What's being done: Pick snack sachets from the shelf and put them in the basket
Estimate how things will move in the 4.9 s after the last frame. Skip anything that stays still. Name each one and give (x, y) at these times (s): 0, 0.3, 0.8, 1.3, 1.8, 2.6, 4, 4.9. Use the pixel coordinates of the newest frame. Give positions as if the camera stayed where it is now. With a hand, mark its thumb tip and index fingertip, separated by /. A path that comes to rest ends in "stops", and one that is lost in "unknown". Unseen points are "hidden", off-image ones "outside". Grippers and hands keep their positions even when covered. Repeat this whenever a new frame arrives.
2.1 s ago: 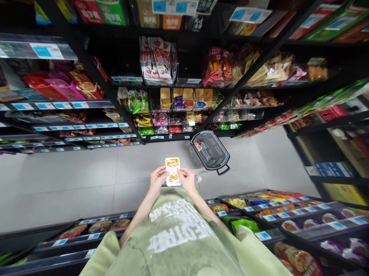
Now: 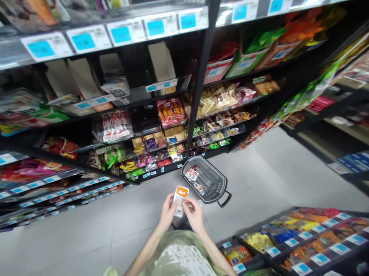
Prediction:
white and orange snack sachet: (180, 199) (201, 185) (219, 183) (226, 180) (192, 161) (196, 151) (200, 162) (199, 185)
left hand: (179, 201)/(178, 196) (201, 186)/(196, 182) (220, 184)/(213, 179) (226, 180)/(224, 175) (191, 155)/(189, 156) (197, 144)/(196, 146) (155, 138)/(157, 138) (161, 136)/(162, 136)
right hand: (183, 203)/(183, 200) (205, 190)/(205, 187) (221, 185)/(223, 185) (228, 180)/(229, 182) (199, 162)/(201, 159) (202, 157)/(201, 158) (201, 159)/(200, 162) (207, 160)/(205, 164)

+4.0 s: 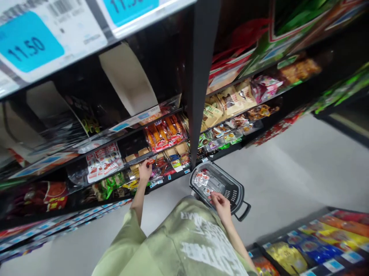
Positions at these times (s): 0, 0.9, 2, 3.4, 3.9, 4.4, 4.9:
white and orange snack sachet: (210, 197) (211, 190) (211, 190) (216, 192) (235, 212) (220, 235) outside
left hand: (151, 164)/(153, 162) (159, 156)/(160, 154) unknown
right hand: (211, 194)/(210, 194) (219, 194)/(217, 196) (233, 200)/(232, 191) (221, 198)/(218, 193) (239, 213)/(235, 210) unknown

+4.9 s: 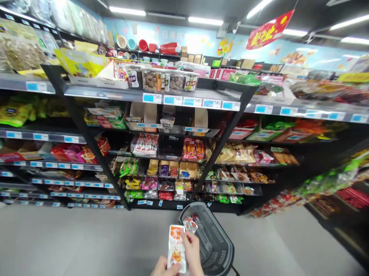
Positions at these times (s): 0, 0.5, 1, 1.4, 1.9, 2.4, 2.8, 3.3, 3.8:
white and orange snack sachet: (177, 248) (173, 248) (178, 247) (163, 250) (164, 254) (167, 254) (169, 268) (171, 274) (171, 274)
left hand: (178, 266)/outside (171, 268)/outside (159, 263)/(160, 246) (157, 264)/(165, 250) (165, 272)/(172, 259) (167, 271)/(173, 255) outside outside outside
right hand: (181, 231)/(183, 244) (180, 234)/(179, 247) (187, 237)/(185, 249) (168, 245)/(165, 247) (169, 242)/(166, 240) (172, 239)/(168, 237) (172, 247)/(161, 256) (176, 247)/(163, 264) (177, 246)/(164, 264)

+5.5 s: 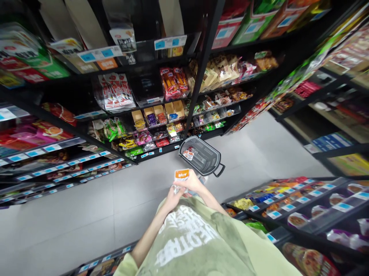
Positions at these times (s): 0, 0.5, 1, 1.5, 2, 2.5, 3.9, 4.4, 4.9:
white and orange snack sachet: (182, 180) (182, 178) (186, 172) (209, 151) (221, 147) (193, 136) hidden hidden hidden
left hand: (185, 186)/(190, 188) (182, 184)/(185, 186) (178, 174)/(178, 171) (210, 158)/(207, 161) (221, 145)/(219, 142) (175, 130)/(181, 130) (162, 111)/(161, 109) (188, 144)/(190, 147) (192, 147)/(193, 148)
right hand: (175, 183)/(179, 184) (174, 176)/(178, 177) (185, 179)/(181, 162) (211, 147)/(211, 153) (220, 147)/(223, 153) (195, 133)/(191, 138) (209, 148)/(206, 150) (214, 169)/(211, 170) (208, 172)/(214, 177)

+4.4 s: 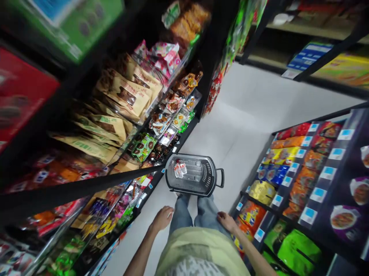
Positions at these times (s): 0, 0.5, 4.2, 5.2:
left hand: (170, 213)/(175, 213) (179, 180)/(181, 179) outside outside
right hand: (219, 216)/(216, 215) (214, 206)/(223, 203) outside outside

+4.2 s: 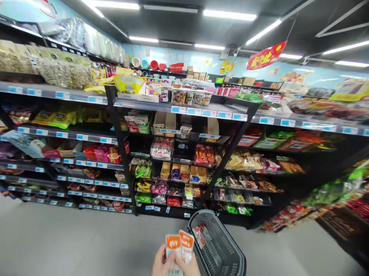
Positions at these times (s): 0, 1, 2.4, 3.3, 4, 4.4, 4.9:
white and orange snack sachet: (186, 245) (194, 267) outside outside outside stops
white and orange snack sachet: (173, 251) (165, 265) (169, 259) (169, 256) (166, 252) stops
left hand: (175, 250)/(177, 247) outside/(158, 240) outside/(160, 230) outside/(161, 229) (159, 254)/(159, 225) (160, 258)/(157, 224) (161, 256)/(154, 222)
right hand: (173, 254)/(174, 250) (175, 275)/(179, 264) outside/(179, 273) outside/(179, 275) outside outside outside

